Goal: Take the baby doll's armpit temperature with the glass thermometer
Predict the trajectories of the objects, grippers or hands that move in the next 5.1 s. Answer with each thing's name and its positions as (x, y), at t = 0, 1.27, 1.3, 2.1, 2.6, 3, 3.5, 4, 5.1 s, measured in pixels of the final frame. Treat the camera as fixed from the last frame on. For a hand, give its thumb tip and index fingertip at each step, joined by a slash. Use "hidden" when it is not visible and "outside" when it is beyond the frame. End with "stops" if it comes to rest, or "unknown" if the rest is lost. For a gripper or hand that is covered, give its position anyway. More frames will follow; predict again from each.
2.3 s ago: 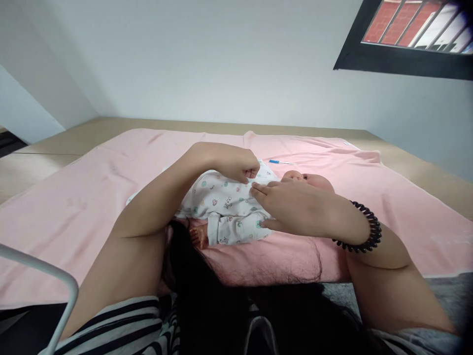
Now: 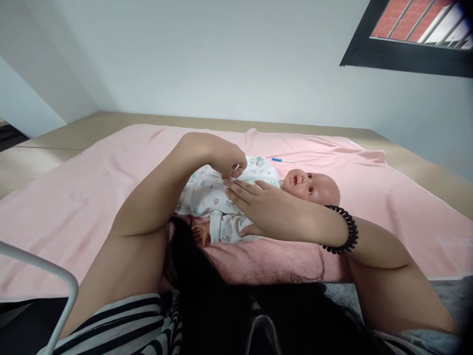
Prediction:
small white cotton swab: (236, 170) hidden hidden (229, 161) (234, 157) (228, 164) (232, 162) (234, 160) (234, 157)
left hand: (224, 177)/(231, 178) (226, 174)/(223, 168) (226, 173)/(223, 168) (220, 168)/(227, 166) (228, 176)/(230, 167) (219, 170)/(231, 171) (220, 172)/(228, 170) (219, 166)/(232, 168) (224, 163)/(235, 165)

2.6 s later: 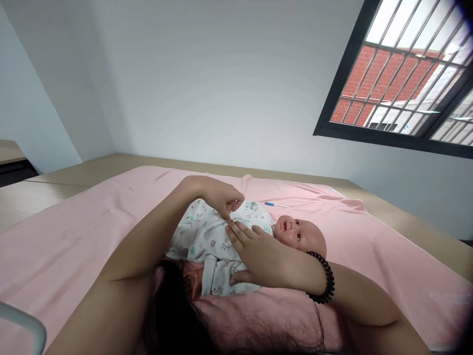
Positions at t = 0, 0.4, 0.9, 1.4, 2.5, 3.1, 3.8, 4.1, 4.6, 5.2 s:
left hand: (227, 220)/(229, 212) (220, 215)/(230, 216) (220, 216)/(228, 214) (220, 210)/(231, 213) (224, 208)/(234, 210) (224, 209)/(233, 210) (228, 218)/(234, 215) (229, 218)/(237, 213) (230, 214)/(237, 204) (231, 219)/(234, 205)

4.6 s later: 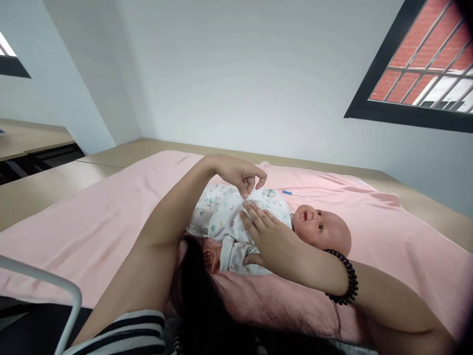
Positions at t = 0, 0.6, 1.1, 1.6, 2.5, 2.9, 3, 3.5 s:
left hand: (247, 200)/(255, 190) (248, 204)/(252, 191) (249, 203)/(251, 202) (246, 199)/(241, 195) stops

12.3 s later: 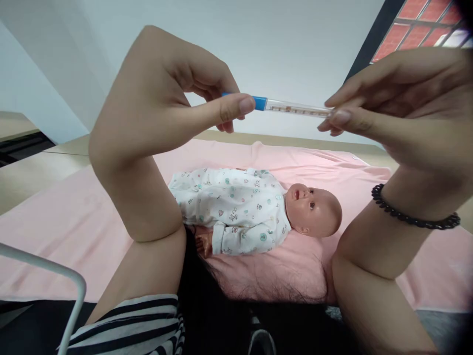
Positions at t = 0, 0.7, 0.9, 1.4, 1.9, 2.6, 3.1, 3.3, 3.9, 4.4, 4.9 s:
glass thermometer in clear case with blue cap: (279, 106) (252, 71) (153, 4) (204, 60) (246, 122) (294, 121) (294, 103) (295, 98) (298, 100) (292, 87) (302, 108)
left hand: (265, 113)/(239, 120) (239, 79)/(229, 84) outside/(168, 47) (168, 47)/(173, 82) (229, 114)/(230, 108) (284, 121)/(288, 115) (280, 100)/(286, 96) (279, 98)/(285, 92) (273, 98)/(279, 93) (270, 94)/(264, 78) (274, 102)/(277, 98)
right hand: (333, 137)/(324, 111) (311, 138)/(305, 133) (327, 126)/(323, 125) (327, 129)/(323, 129) (318, 141)/(309, 136) (294, 135)/(275, 128) (293, 108)/(272, 118) (293, 105)/(277, 105) (285, 120)/(293, 109) (303, 116)/(302, 115) (308, 120)/(295, 96)

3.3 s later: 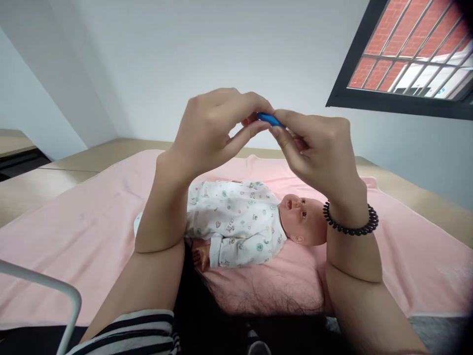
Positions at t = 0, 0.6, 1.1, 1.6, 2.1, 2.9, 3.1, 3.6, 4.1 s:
glass thermometer in clear case with blue cap: (279, 124) (281, 126) (277, 116) (286, 131) (298, 126) (300, 132) (300, 132) (300, 132) (290, 128)
left hand: (267, 125)/(271, 120) (261, 125)/(266, 121) (258, 122)/(254, 110) (262, 127)/(265, 124) (266, 132)/(266, 128) (271, 137)/(268, 133) (272, 138)/(268, 133) (272, 131)/(265, 133) (264, 125)/(259, 129)
right hand: (278, 131)/(266, 128) (272, 141)/(279, 132) (287, 138)/(287, 136) (291, 141)/(280, 123) (300, 136)/(295, 115) (297, 142)/(292, 129) (300, 140)/(293, 129) (298, 141)/(294, 133) (290, 139)/(286, 120)

